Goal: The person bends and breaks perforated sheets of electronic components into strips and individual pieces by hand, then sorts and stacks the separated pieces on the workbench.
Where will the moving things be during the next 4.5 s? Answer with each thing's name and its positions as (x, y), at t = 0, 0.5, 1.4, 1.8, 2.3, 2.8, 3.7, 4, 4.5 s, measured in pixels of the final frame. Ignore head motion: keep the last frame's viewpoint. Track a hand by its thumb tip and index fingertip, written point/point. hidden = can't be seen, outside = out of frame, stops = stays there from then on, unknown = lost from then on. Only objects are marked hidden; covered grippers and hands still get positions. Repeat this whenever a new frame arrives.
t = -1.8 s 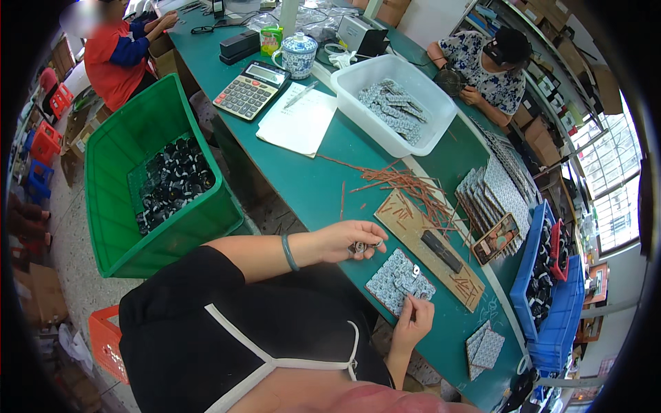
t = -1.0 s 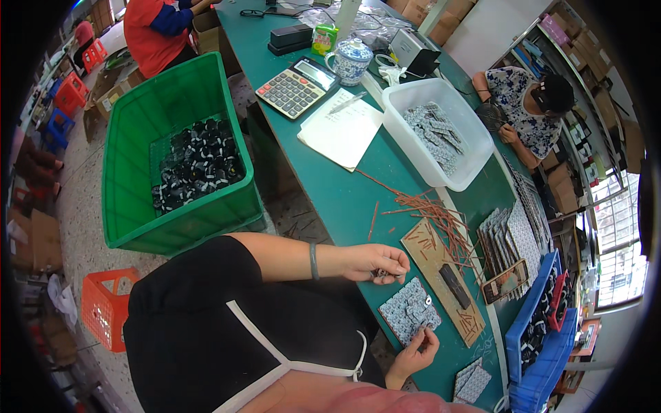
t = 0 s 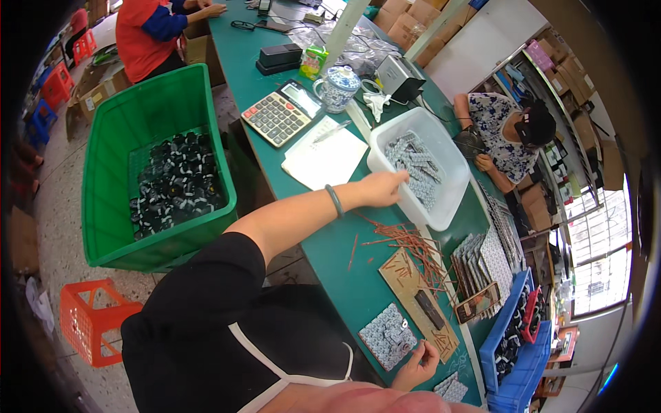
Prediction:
handful of small circuit board pieces: hidden hidden hidden (362, 273) (347, 238) (345, 223) hidden hidden hidden
left hand: (398, 198)/(404, 181) (401, 208)/(410, 192) (388, 298)/(382, 303) (381, 263)/(378, 268) (365, 229)/(371, 225) (363, 206)/(368, 204) (370, 94)/(371, 93) (365, 99)/(362, 94) (414, 96)/(407, 93)
right hand: (422, 345)/(424, 343) (419, 329)/(422, 326) (382, 306)/(396, 291) (408, 309)/(417, 301) (405, 353)/(409, 351) (399, 349)/(403, 346) (450, 355)/(455, 350) (437, 366)/(437, 366) (440, 349)/(445, 343)

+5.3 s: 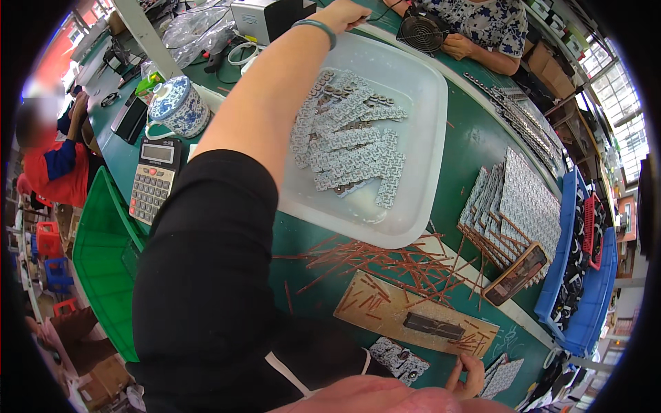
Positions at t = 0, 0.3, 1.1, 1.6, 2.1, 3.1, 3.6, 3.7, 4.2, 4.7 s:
handful of small circuit board pieces: hidden hidden hidden outside hidden hidden hidden hidden hidden (228, 196)
left hand: (369, 14)/(364, 20) outside outside outside (190, 12)/(184, 9) (192, 25)/(170, 23) (187, 24)/(174, 22) (186, 24)/(172, 23) (182, 31)/(182, 40) (235, 157)/(254, 157)
right hand: (463, 362)/(465, 356) (461, 361)/(463, 355) (456, 359)/(458, 356) (464, 358)/(465, 352) (465, 362)/(471, 360) (455, 399)/(448, 401) (469, 365)/(476, 361) (468, 365)/(475, 361) (446, 402)/(448, 402) unknown

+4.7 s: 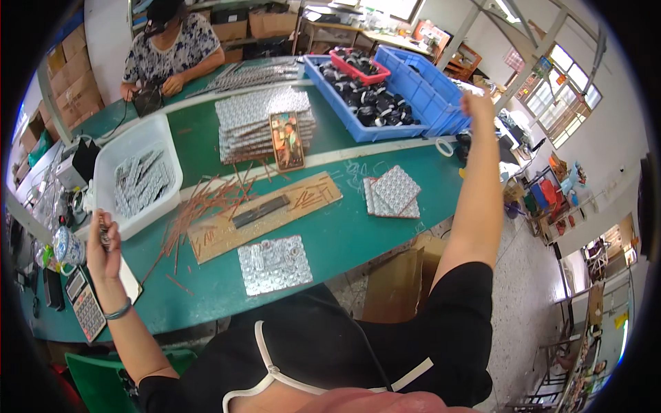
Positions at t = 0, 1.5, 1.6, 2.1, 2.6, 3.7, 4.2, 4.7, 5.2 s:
handful of small circuit board pieces: (104, 235) (261, 269) (247, 277) (251, 279) (237, 282) (235, 276) (247, 281) (231, 277) (222, 279)
left hand: (96, 213)/(102, 209) (258, 260)/(264, 260) (251, 257)/(260, 262) (248, 254)/(260, 261) (228, 255)/(239, 269) (222, 255)/(239, 260) (248, 259)/(261, 257) (228, 264)/(238, 253) (215, 265)/(224, 253)
right hand: (461, 90)/(476, 85) (272, 269)/(265, 254) (269, 272)/(261, 256) (271, 266)/(267, 259) (275, 247)/(272, 236) (275, 243)/(273, 232) (264, 262)/(261, 256) (270, 249)/(262, 241) (266, 250)/(263, 241)

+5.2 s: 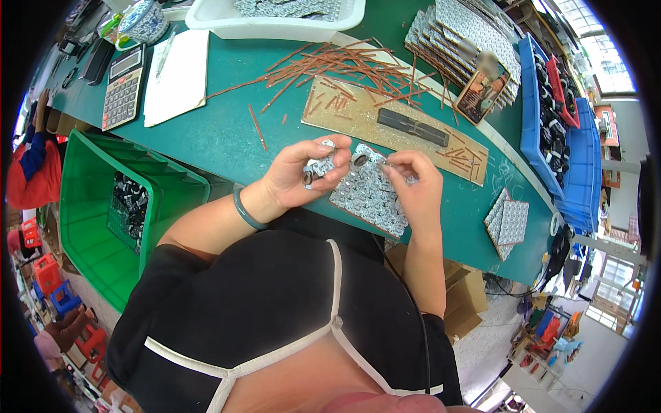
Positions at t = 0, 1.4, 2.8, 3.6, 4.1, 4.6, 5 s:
handful of small circuit board pieces: (318, 167) (330, 163) (322, 165) (338, 178) (331, 164) (336, 180) (337, 179)
left hand: (324, 146)/(346, 142) (333, 132)/(355, 144) (324, 143)/(349, 144) (351, 163)/(363, 166) (332, 137)/(360, 138) (349, 150)/(361, 157) (351, 151)/(361, 165)
right hand: (385, 170)/(390, 160) (365, 183)/(368, 163) (367, 181)/(374, 169) (386, 182)/(390, 172) (386, 195)/(390, 181) (391, 190)/(398, 170) (376, 189)/(387, 170)

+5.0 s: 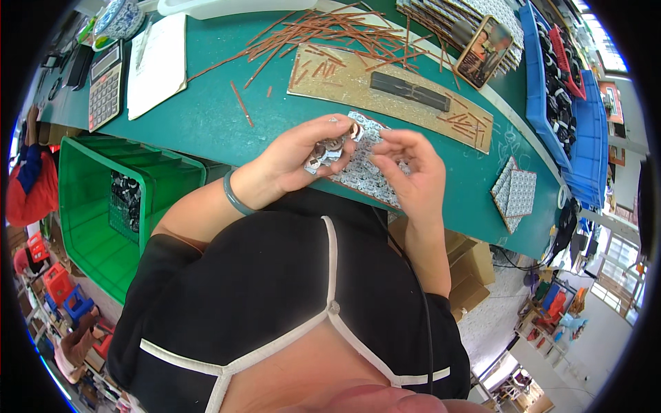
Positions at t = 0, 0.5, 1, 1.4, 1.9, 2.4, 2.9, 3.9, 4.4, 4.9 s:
handful of small circuit board pieces: (329, 151) (321, 144) (329, 155) (335, 161) (337, 166) (338, 187) (331, 148) (332, 157) (344, 174) (347, 171)
left hand: (343, 120)/(354, 134) (326, 107)/(347, 121) (345, 123)/(362, 138) (349, 127)/(370, 141) (352, 135)/(374, 154) (357, 148)/(376, 177) (336, 108)/(365, 129) (345, 128)/(371, 134) (363, 138)/(381, 155) (367, 178)/(376, 164)
right hand: (373, 160)/(384, 138) (373, 170)/(380, 159) (375, 163)/(383, 154) (366, 161)/(363, 153) (414, 154)/(414, 134) (396, 154)/(374, 122) (391, 160)/(399, 151) (391, 179)/(401, 162) (382, 189)/(401, 178) (372, 186)/(387, 170)

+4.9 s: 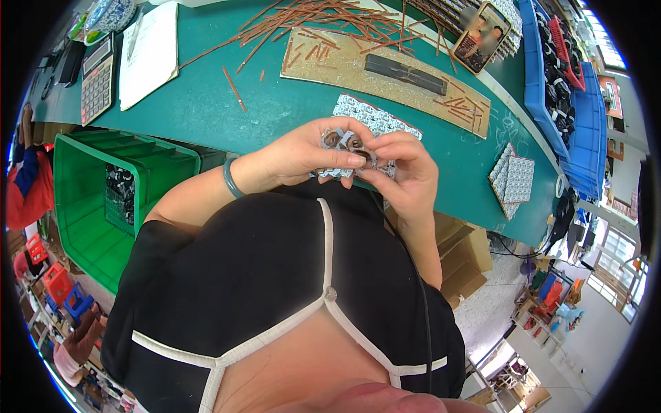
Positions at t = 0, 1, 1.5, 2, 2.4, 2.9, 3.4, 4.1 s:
handful of small circuit board pieces: (341, 153) (326, 142) (335, 148) (332, 140) (333, 141) (337, 144) (324, 99) (50, 130)
left hand: (361, 160)/(371, 145) (332, 111)/(356, 117) (347, 128)/(363, 134) (353, 136)/(361, 131) (353, 137)/(360, 129) (360, 136)/(370, 132) (335, 84)/(349, 85) (42, 124)/(46, 115)
right hand: (367, 168)/(382, 152) (398, 157)/(408, 150) (384, 156)/(396, 148) (363, 160)/(375, 144) (356, 160)/(391, 122) (374, 171)/(405, 150) (415, 130)/(447, 112) (408, 148)/(413, 139)

